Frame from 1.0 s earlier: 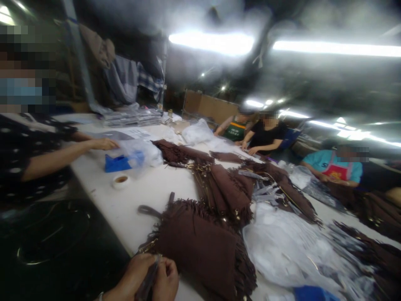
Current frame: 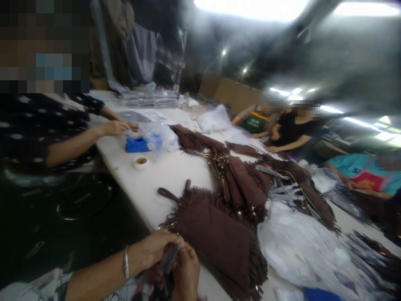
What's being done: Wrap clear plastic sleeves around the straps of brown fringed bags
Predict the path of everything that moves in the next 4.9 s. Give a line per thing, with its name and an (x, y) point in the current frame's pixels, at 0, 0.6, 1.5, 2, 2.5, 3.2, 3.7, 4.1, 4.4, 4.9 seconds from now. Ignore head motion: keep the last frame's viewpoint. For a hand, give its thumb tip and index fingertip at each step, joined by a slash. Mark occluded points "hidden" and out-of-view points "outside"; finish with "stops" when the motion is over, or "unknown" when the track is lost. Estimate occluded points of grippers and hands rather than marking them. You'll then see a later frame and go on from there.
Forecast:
short clear plastic sleeve: (170, 257) (170, 258) (172, 255) (178, 256) (172, 255) (171, 252) (170, 251) stops
right hand: (184, 244)/(182, 245) (178, 254)/(171, 259) (177, 254)/(179, 246) (182, 259)/(175, 267) (190, 253)/(188, 256) (185, 248)/(187, 243) (180, 246)/(175, 248) (180, 242)/(177, 246) (181, 242)/(178, 246) (183, 248)/(181, 246)

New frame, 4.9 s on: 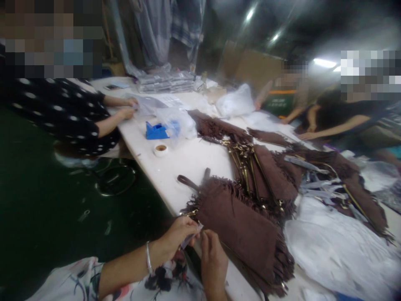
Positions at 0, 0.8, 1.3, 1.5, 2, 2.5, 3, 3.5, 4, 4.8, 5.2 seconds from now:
short clear plastic sleeve: (192, 236) (189, 231) (190, 230) (190, 230) (192, 230) (192, 230) (193, 230) (192, 230) (192, 231) (183, 238) (185, 238)
left hand: (199, 230)/(199, 231) (197, 225)/(200, 228) (198, 225)/(200, 228) (198, 226)/(200, 229) (198, 226)/(199, 228) (199, 226)/(198, 228) (198, 226)/(198, 227) (198, 226)/(199, 228) (200, 227)/(200, 230) (201, 226)/(199, 230) (204, 223)/(200, 229)
right hand: (206, 237)/(203, 234) (205, 238)/(200, 228) (206, 238)/(200, 231) (206, 238)/(200, 231) (206, 239)/(202, 235) (203, 244)/(201, 239) (203, 247)/(204, 235) (203, 241)/(200, 232) (206, 237)/(202, 231) (204, 234)/(201, 231) (195, 225)/(194, 222)

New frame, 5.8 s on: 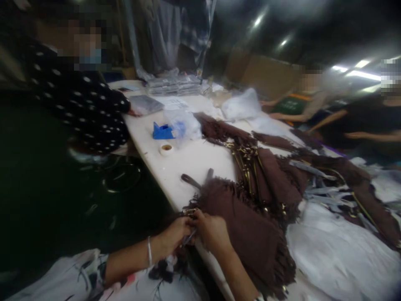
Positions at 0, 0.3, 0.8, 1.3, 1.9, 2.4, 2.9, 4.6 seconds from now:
short clear plastic sleeve: (189, 236) (191, 235) (193, 238) (197, 231) (204, 226) stops
brown strap with gold clasp: hidden hidden hidden hidden (178, 232) (179, 230) (176, 225) (169, 221)
left hand: (196, 235)/(199, 228) (196, 230)/(199, 232) (207, 230)/(203, 233) (209, 221)/(207, 228) (190, 221)/(189, 220) (207, 220)/(201, 224) (204, 219)/(195, 221) outside
right hand: (200, 221)/(197, 219) (225, 224)/(222, 222) (226, 242)/(226, 233) (224, 238)/(228, 227) (223, 239)/(228, 229) (233, 233)/(236, 225) (285, 267)/(281, 268) unknown

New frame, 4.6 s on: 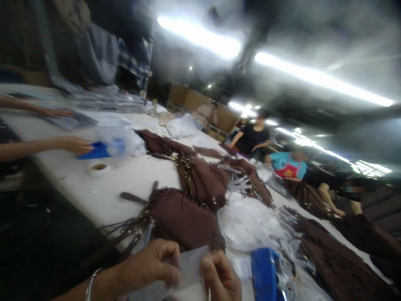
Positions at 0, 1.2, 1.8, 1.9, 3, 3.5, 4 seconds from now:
long clear plastic sleeve: (190, 269) (124, 267) (106, 261) (103, 262) (100, 231) (83, 247) (58, 254)
left hand: (180, 282)/(178, 272) (90, 267)/(77, 284) (54, 270)/(39, 292) (52, 270)/(36, 293) (95, 230)/(89, 240) (81, 244)/(80, 254) (51, 256)/(53, 265)

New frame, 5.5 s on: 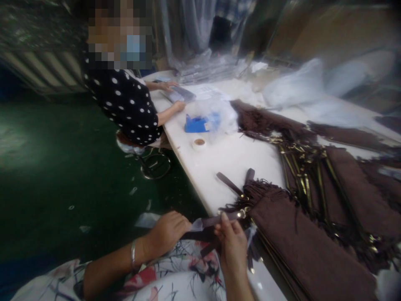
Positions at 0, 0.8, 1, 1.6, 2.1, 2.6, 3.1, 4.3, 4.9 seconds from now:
long clear plastic sleeve: (188, 226) (199, 226) (205, 229) (204, 235) (208, 235) (209, 234) (208, 232) (220, 226) (222, 238)
brown strap with gold clasp: (210, 222) (212, 222) (214, 225) (218, 224) (219, 225) (217, 228) (219, 225) (226, 223) (231, 228)
left hand: (190, 232)/(192, 233) (197, 228)/(201, 228) (204, 232)/(206, 231) (210, 233)/(205, 230) (216, 232)/(211, 230) (226, 226)/(221, 224) (222, 224)/(219, 222) (222, 234)/(223, 234) (238, 240)/(237, 242)
right hand: (224, 216)/(224, 220) (223, 216)/(222, 224) (224, 219)/(223, 227) (215, 230)/(214, 238) (233, 223)/(228, 224) (254, 238)/(250, 230) (254, 229)/(250, 213) (261, 235)/(257, 224) (265, 241)/(260, 230)

